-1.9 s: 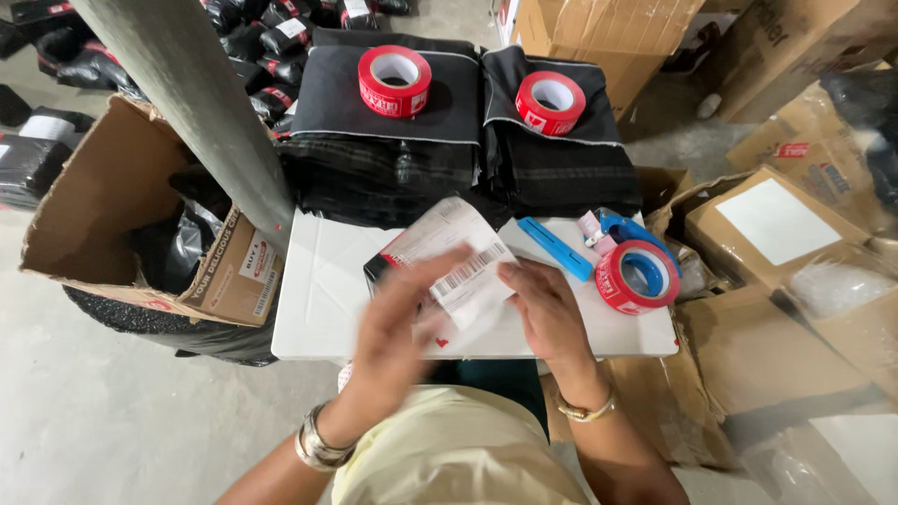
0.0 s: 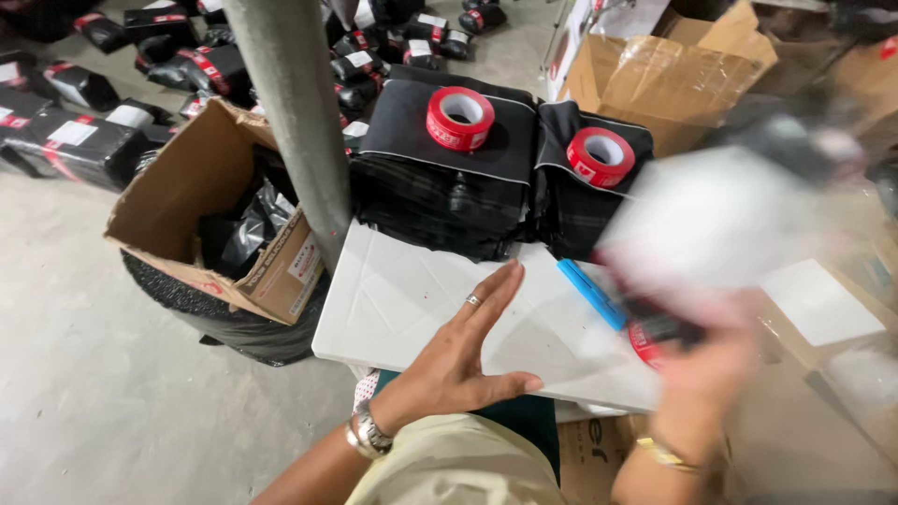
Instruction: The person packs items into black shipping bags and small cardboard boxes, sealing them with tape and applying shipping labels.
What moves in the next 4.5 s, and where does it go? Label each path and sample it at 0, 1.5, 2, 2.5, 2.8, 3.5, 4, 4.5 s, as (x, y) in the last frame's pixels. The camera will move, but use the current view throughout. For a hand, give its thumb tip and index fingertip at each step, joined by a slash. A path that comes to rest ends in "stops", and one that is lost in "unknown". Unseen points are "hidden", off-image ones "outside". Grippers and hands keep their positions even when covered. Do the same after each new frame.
small cardboard box with bubble-wrapped item: (863, 393) (863, 393) outside outside (614, 226) (534, 217) (549, 210) (535, 216)
white shipping label: hidden hidden hidden (763, 323) (545, 304) (516, 291) (506, 293) (499, 366)
left hand: (525, 387)/(505, 273) (519, 321)/(509, 326) (523, 322)/(516, 327) (549, 347)/(538, 274) (528, 334)/(493, 209) (512, 304)/(454, 194) (539, 253)/(529, 178) (520, 222)/(512, 159)
right hand: (661, 303)/(666, 287) (863, 366)/outside outside outside (641, 167)/(626, 146) (553, 303)/(558, 288) (521, 312)/(534, 320) (522, 399)/(522, 394)

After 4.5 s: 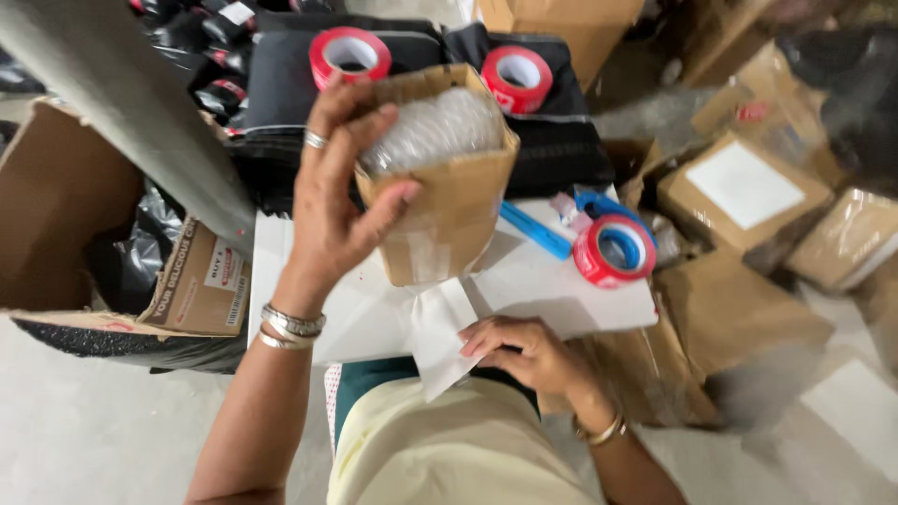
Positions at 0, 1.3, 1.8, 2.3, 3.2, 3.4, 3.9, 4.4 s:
small cardboard box with bubble-wrapped item: (435, 175) (451, 195) (451, 195) (451, 195) (451, 195) (451, 195) (465, 204) (467, 197)
white shipping label: (445, 337) (575, 382) (572, 372) (559, 351) hidden hidden (524, 350) (524, 350)
left hand: (419, 187)/(389, 117) (452, 287)/(392, 211) (521, 404)/(549, 375) (516, 366)/(548, 330) (517, 374)/(549, 328) (514, 384)/(539, 332) (304, 194)/(313, 169) (308, 154)/(323, 146)
right hand: (477, 361)/(475, 357) (583, 362)/(585, 351) (568, 356)/(576, 350) (564, 357)/(573, 346) (594, 199)/(594, 184) (553, 172)/(549, 158) (519, 233)/(514, 192) (508, 261)/(507, 259)

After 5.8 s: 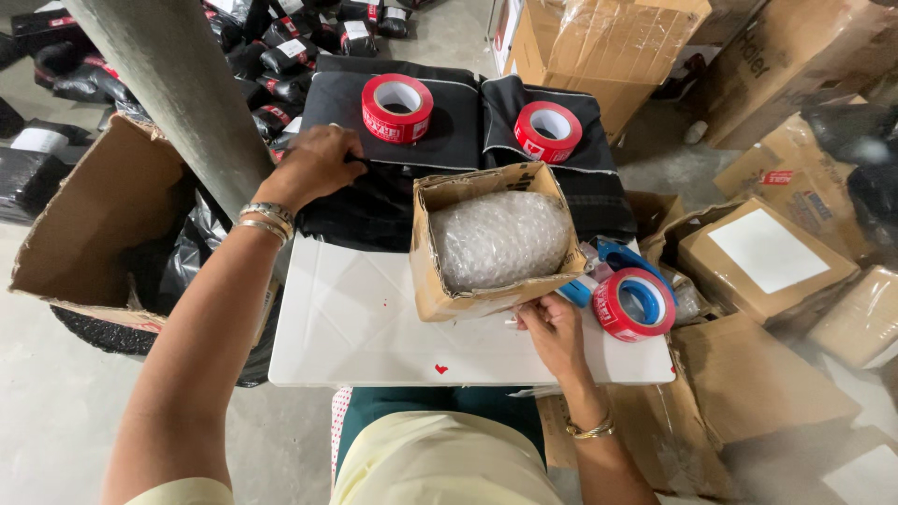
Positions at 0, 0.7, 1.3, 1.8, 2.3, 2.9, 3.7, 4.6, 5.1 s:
black plastic shipping bag: (372, 182) (364, 182) (373, 401) (423, 450) (455, 409) (477, 394) (477, 289) (454, 244) (453, 236)
left hand: (360, 166)/(355, 158) (338, 215)/(326, 214) outside (382, 361)/(363, 356) (393, 308)/(387, 314) (404, 320)/(390, 325) (375, 186)/(389, 177) (393, 258)/(390, 245) (388, 285)/(388, 281)
right hand: (520, 305)/(516, 307) (525, 305)/(520, 302) (514, 497)/(486, 450) (523, 418)/(536, 400) (589, 400)/(622, 369) (607, 351)/(622, 325) (532, 166)/(526, 163) (517, 262)/(516, 245) (503, 288)/(508, 263)

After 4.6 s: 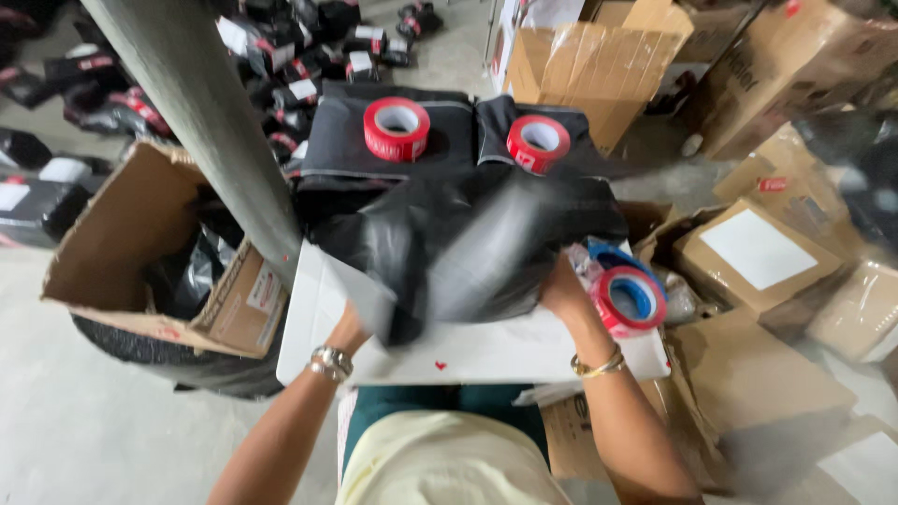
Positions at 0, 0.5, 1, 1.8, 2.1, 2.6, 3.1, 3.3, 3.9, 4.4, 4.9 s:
black plastic shipping bag: (456, 252) (455, 246) (502, 337) (485, 156) (463, 226) (465, 301) (467, 306) (460, 304) (459, 315) (454, 304) (467, 305)
left hand: (398, 266)/(395, 253) (393, 292)/(393, 289) (416, 200)/(421, 168) (367, 45)/(366, 46) (384, 267)/(390, 258) (417, 460)/(399, 437) (371, 422)/(368, 372) (381, 428)/(370, 374) (379, 435)/(370, 380) (377, 432)/(368, 378) (375, 445)/(369, 384)
right hand: (516, 269)/(515, 253) (503, 293)/(508, 270) (521, 283)/(529, 253) (675, 48)/outside (607, 232)/(588, 221) (588, 421)/(580, 403) (574, 392)/(573, 355) (574, 405)/(570, 375) (521, 366)/(544, 298) (534, 391)/(533, 376) (382, 460)/(385, 447)

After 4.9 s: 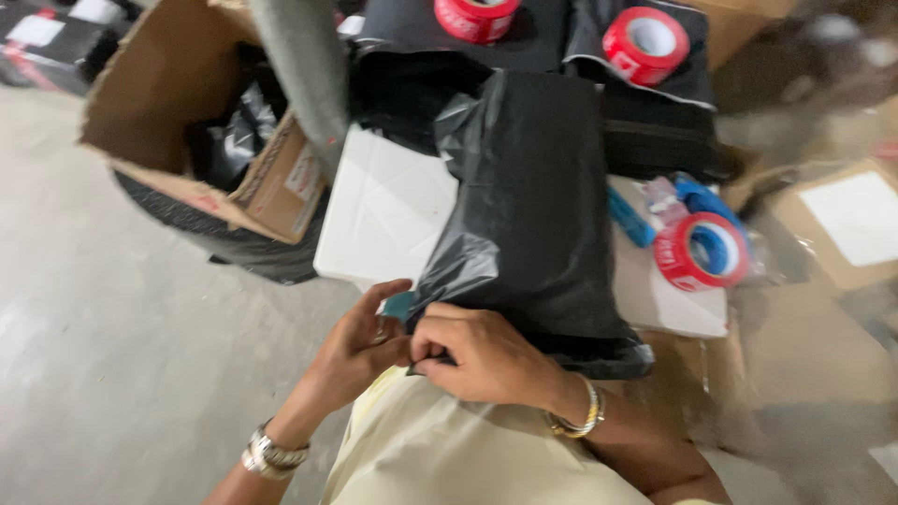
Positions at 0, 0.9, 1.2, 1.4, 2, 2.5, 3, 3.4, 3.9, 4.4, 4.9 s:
black plastic shipping bag: (530, 217) (520, 226) (513, 222) (527, 215) (520, 218) (522, 207) (525, 185) (519, 186) (534, 180) (528, 205) (538, 194)
left hand: (411, 347)/(409, 286) (405, 349)/(407, 301) (394, 344)/(403, 288) (396, 310)/(414, 246) (423, 321)/(479, 310) (415, 319)/(458, 294) (422, 279)/(428, 271) (427, 241)/(429, 230) (473, 198)/(463, 159) (559, 199)/(542, 121) (615, 189)/(600, 94)
right hand: (421, 364)/(425, 352) (808, 139)/(805, 137) outside (833, 223)/(854, 200) (587, 343)/(582, 309) (617, 351)/(605, 319) (620, 292)/(628, 283) (610, 267)/(603, 259) (613, 236)/(617, 205) (536, 281)/(535, 242) (705, 239)/(736, 223)

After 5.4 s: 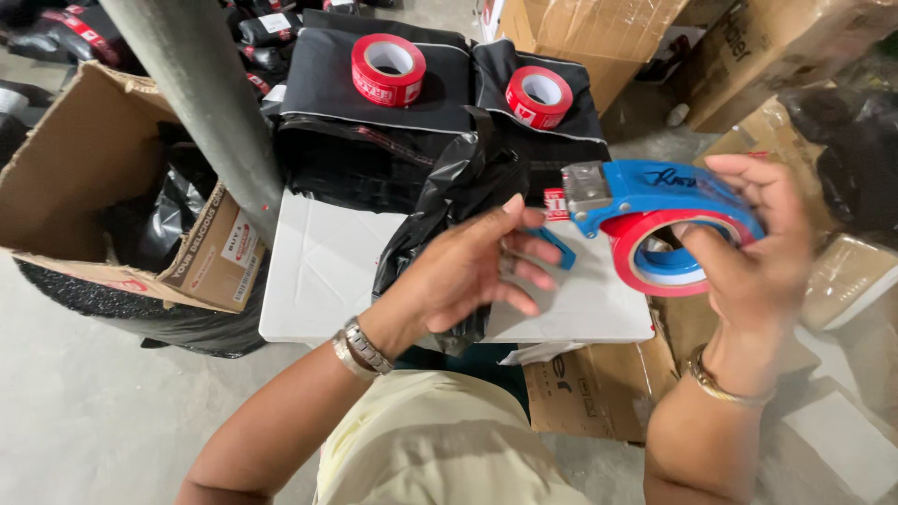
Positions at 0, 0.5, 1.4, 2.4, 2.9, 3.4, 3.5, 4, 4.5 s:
black plastic shipping bag: (446, 217) (446, 217) (446, 217) (418, 227) (423, 218) (424, 205) (419, 220) (410, 231) (377, 248)
blue tape dispenser with red tape: (666, 224) (588, 265) (557, 338) (534, 308) (499, 278) (579, 324) (568, 329) (582, 287) (606, 246)
left hand: (509, 199)/(545, 227) (469, 197)/(471, 209) (400, 254)/(376, 210) (331, 258)/(372, 251) (388, 332)/(359, 302) (431, 317)/(456, 265) (434, 320)/(461, 274) (432, 341)/(427, 286) (309, 256)/(301, 219)
right hand: (683, 225)/(718, 170) (626, 272)/(654, 230) (567, 343)/(571, 298) (552, 327)/(553, 272) (529, 298)/(505, 236) (589, 343)/(572, 280) (579, 349)/(554, 288) (591, 293)/(586, 247) (619, 247)/(624, 234)

